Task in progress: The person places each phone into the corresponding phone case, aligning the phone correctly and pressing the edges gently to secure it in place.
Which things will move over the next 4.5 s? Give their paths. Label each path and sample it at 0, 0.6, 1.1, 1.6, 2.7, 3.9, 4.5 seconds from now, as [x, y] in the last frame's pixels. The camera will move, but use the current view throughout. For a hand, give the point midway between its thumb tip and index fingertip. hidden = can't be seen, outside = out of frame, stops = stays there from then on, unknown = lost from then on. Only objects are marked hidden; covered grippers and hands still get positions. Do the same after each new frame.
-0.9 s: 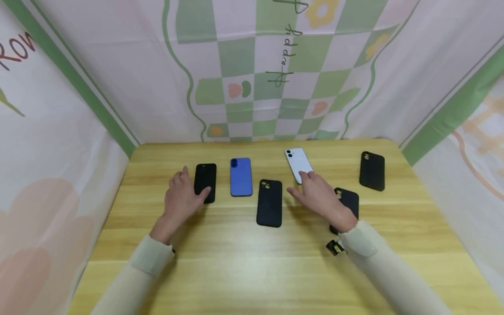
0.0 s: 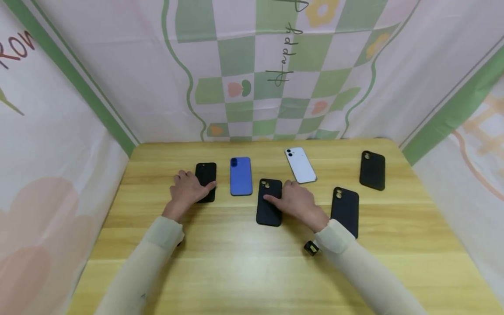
black phone: [206, 182] [205, 182] [204, 181] [205, 181] [197, 183] [235, 181] [247, 186]
black phone case: [269, 202] [271, 203] [274, 204] [272, 201] [287, 190] [278, 166] [258, 165]
left hand: [213, 179] [218, 184] [214, 182] [212, 179] [205, 174] [242, 170] [247, 163]
right hand: [287, 194] [283, 196] [283, 202] [281, 199] [300, 189] [283, 164] [266, 156]

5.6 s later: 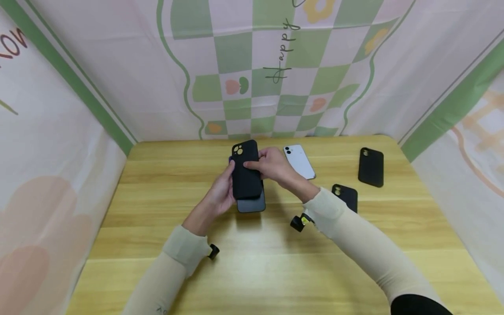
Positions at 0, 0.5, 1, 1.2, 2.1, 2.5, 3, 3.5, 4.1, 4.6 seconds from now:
black phone case: [247, 170] [247, 172] [247, 172] [247, 173] [248, 182] [248, 183] [248, 182] [248, 184] stops

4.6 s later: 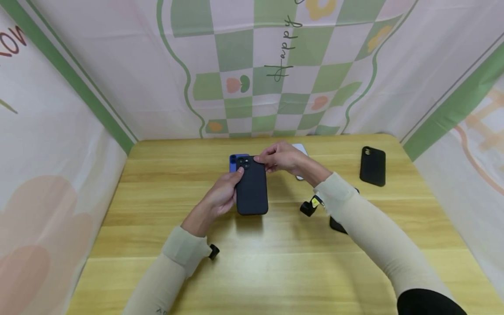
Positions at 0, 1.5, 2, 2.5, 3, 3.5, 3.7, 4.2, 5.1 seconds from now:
black phone: [252, 186] [256, 192] [257, 192] [255, 190] [253, 183] [253, 182] [253, 183] [258, 186] [250, 175]
black phone case: [252, 186] [256, 192] [257, 192] [255, 190] [253, 183] [253, 182] [253, 183] [258, 186] [250, 175]
left hand: [258, 169] [267, 178] [267, 178] [266, 175] [261, 169] [260, 169] [261, 170] [261, 175] [254, 165]
right hand: [266, 161] [253, 164] [254, 165] [254, 164] [267, 165] [270, 166] [270, 166] [267, 168] [269, 174]

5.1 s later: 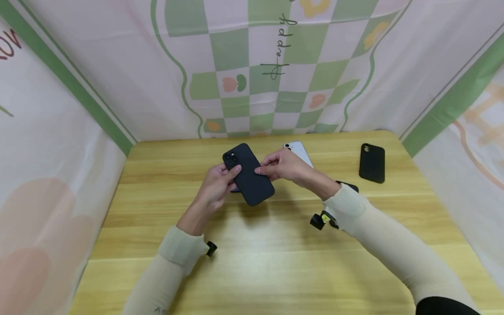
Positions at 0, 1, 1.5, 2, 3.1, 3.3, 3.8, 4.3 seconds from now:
black phone: [248, 174] [242, 169] [244, 171] [247, 175] [249, 168] [246, 165] stops
black phone case: [248, 174] [242, 169] [244, 171] [247, 175] [249, 168] [246, 165] stops
left hand: [251, 164] [242, 160] [245, 163] [248, 170] [249, 166] [245, 164] [243, 161] [247, 165]
right hand: [267, 172] [268, 179] [273, 180] [277, 179] [281, 164] [279, 169] [272, 170] [274, 170]

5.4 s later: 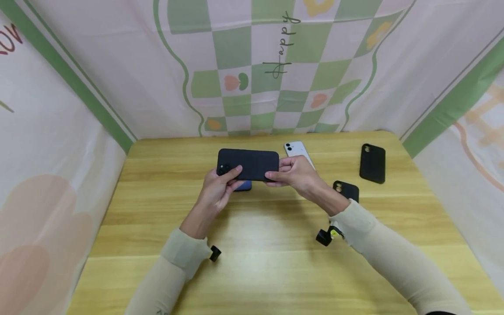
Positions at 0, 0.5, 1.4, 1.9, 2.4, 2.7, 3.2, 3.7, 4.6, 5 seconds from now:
black phone: [248, 164] [246, 162] [244, 168] [236, 183] [211, 185] [196, 186] [183, 189] [183, 191] stops
black phone case: [248, 164] [246, 162] [244, 168] [236, 183] [211, 185] [196, 186] [183, 189] [183, 191] stops
left hand: [248, 164] [247, 162] [245, 164] [240, 176] [217, 176] [204, 177] [193, 180] [191, 180] [190, 182] [189, 184]
right hand: [284, 175] [274, 170] [273, 179] [257, 188] [231, 193] [216, 195] [203, 200] stops

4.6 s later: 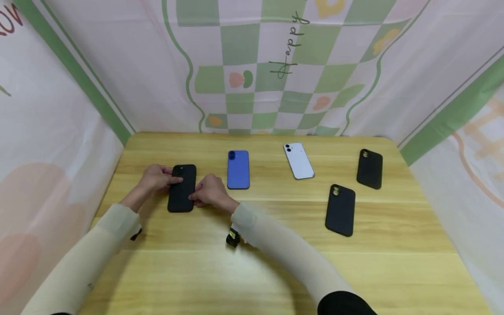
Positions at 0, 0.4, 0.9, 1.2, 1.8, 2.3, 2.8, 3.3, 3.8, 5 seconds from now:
left hand: [188, 177] [187, 179] [186, 177] [187, 165] [214, 161] [233, 169] [243, 173] [250, 169] stops
right hand: [201, 199] [202, 199] [203, 200] [210, 206] [285, 202] [337, 194] [352, 199] [347, 208] [344, 204] [344, 203]

